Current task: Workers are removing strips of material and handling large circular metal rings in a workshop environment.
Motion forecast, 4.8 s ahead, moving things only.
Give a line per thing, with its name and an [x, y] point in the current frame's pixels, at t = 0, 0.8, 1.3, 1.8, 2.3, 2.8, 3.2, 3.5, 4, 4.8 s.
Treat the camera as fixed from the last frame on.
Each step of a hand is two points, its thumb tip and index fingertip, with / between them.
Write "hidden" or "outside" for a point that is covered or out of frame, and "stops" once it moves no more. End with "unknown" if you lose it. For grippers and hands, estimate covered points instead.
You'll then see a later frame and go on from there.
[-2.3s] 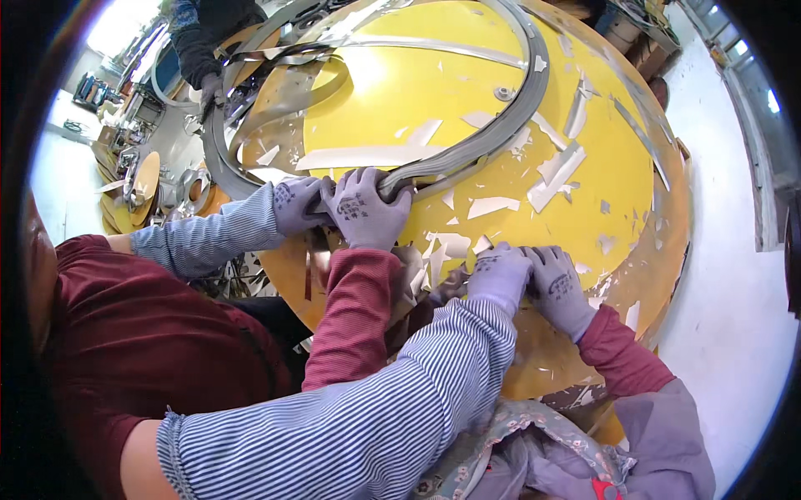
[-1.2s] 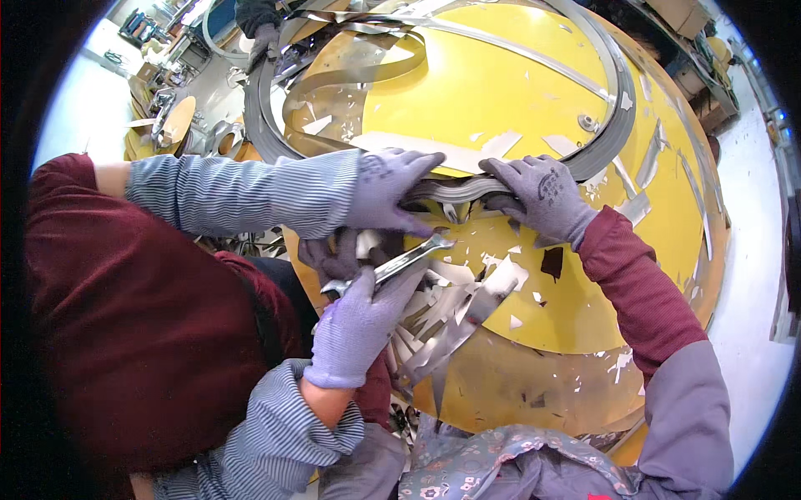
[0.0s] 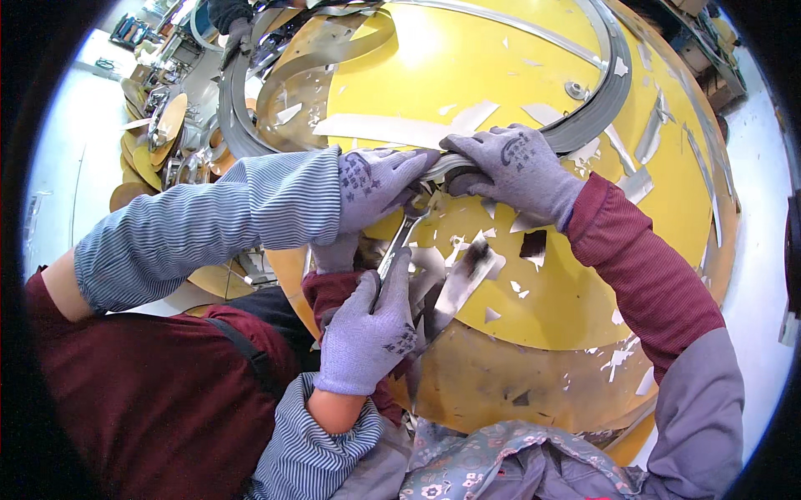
large grey metal ring: [425, 72] [440, 74] [433, 76] [441, 78] [440, 83] [447, 83] [445, 87] [457, 117] [437, 104] [435, 96]
left hand: [381, 291]/[391, 257] [383, 294]/[405, 266] [381, 301]/[400, 270] [392, 301]/[415, 261] [397, 279]/[408, 243] [399, 285]/[400, 255] [398, 286]/[412, 241] [396, 279]/[411, 236] [389, 283]/[406, 243] [394, 279]/[414, 245]

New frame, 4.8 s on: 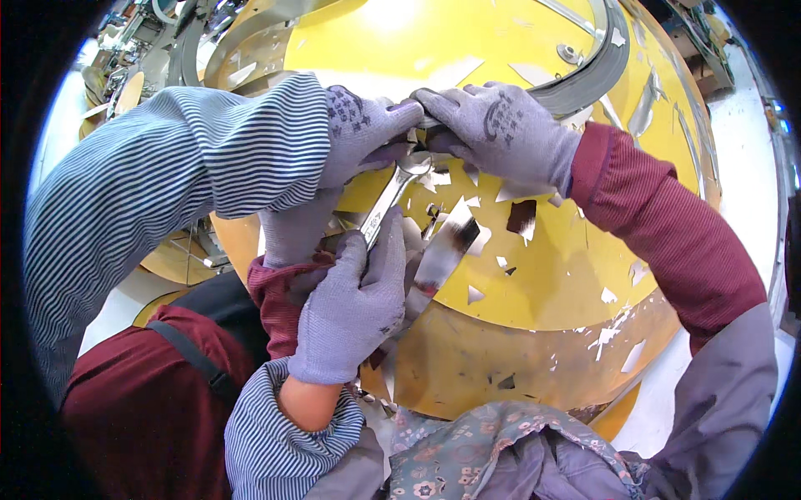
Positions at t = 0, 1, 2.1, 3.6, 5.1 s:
large grey metal ring: [407, 44] [378, 40] [379, 3] [386, 7] [386, 31]
left hand: [358, 256]/[381, 216] [347, 257]/[371, 223] [331, 259]/[355, 224] [369, 263]/[370, 220] [394, 256]/[397, 210]
right hand: [441, 143]/[424, 97] [440, 141]/[425, 98] [432, 143]/[442, 109] [444, 143]/[446, 92] [450, 137]/[446, 97]

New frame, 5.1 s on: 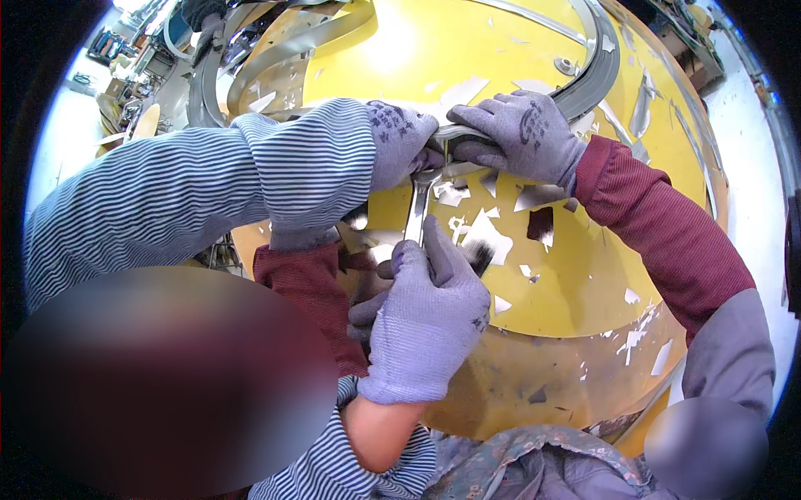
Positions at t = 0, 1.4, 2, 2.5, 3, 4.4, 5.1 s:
left hand: [422, 271]/[424, 226] [407, 275]/[425, 237] [421, 277]/[432, 220] [348, 280]/[376, 247] [344, 273]/[376, 244] [377, 264]/[394, 223] [372, 283]/[374, 248]

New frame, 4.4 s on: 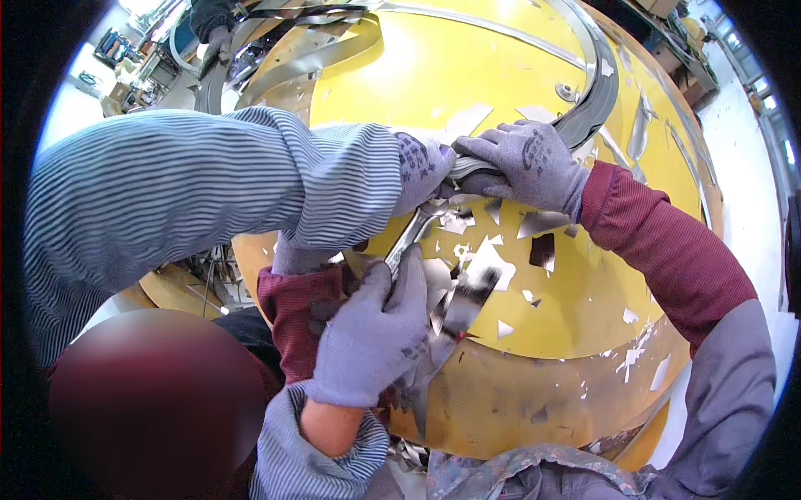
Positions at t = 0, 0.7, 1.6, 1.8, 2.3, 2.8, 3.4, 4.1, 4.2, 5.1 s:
large grey metal ring: [407, 72] [407, 84] [405, 87] [407, 89] [406, 86] [408, 86] [410, 91] [413, 89] [413, 89] [427, 95]
left hand: [385, 287]/[402, 247] [380, 306]/[382, 272] [383, 323]/[391, 283] [372, 316]/[386, 278] [340, 288]/[370, 262] [367, 304]/[374, 264] [386, 303]/[383, 267] [370, 305]/[378, 270] [367, 305]/[377, 269] [352, 296]/[379, 273]
right hand: [472, 186]/[466, 147] [475, 184]/[467, 143] [476, 185]/[467, 145] [475, 185]/[466, 145] [477, 185]/[465, 145] [474, 185]/[467, 144] [477, 183]/[467, 143] [477, 185]/[484, 146] stops

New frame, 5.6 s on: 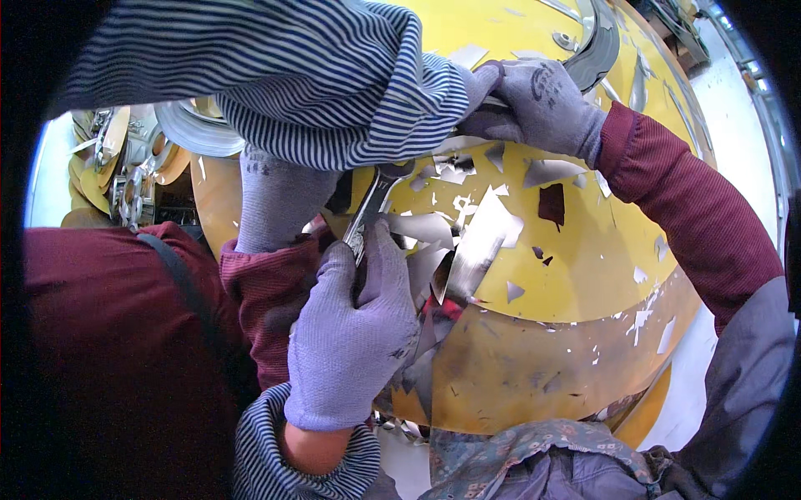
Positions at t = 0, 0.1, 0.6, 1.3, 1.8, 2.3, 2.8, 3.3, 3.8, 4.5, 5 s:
left hand: [354, 260]/[396, 234] [356, 255]/[402, 229] [396, 272]/[378, 231] [388, 295]/[386, 236] [312, 277]/[339, 233] [307, 287]/[348, 243] [318, 286]/[350, 246] [304, 283]/[341, 249] [320, 260]/[354, 230] [379, 34]/[397, 23] [403, 267]/[385, 229]
right hand: [472, 129]/[479, 92] [472, 127]/[479, 91] [471, 125]/[472, 87] [473, 132]/[471, 87] [466, 128]/[460, 82] [479, 130]/[464, 86] [475, 126]/[463, 84] [469, 126]/[461, 83] [468, 127]/[464, 82] [472, 126]/[461, 83] [456, 137]/[440, 86]

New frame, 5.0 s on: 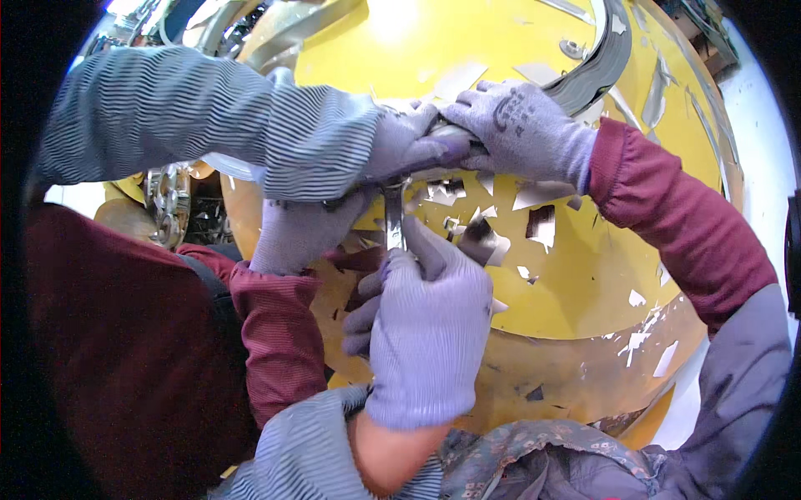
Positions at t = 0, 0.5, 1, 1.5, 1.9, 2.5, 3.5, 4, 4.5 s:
large grey metal ring: [407, 50] [410, 19] [403, 16] [427, 12] [387, 17] stops
long thin metal ruler: hidden hidden hidden [740, 342] [695, 355] [633, 441] [628, 193] hidden [659, 115]
left hand: [407, 273]/[394, 241] [452, 198]/[448, 159] [456, 163]/[448, 127] [320, 131]/[316, 103] [303, 232]/[275, 202] [566, 438]/[575, 377] [229, 278]/[238, 240] [208, 217]/[225, 196] [224, 207]/[243, 186]
right hand: [464, 159]/[450, 111] [436, 114]/[438, 102] [444, 130]/[451, 115] [551, 166]/[560, 121] [645, 390]/[663, 383] [570, 466]/[570, 445] [571, 280]/[604, 264] [596, 216]/[646, 188] [636, 198]/[667, 181]

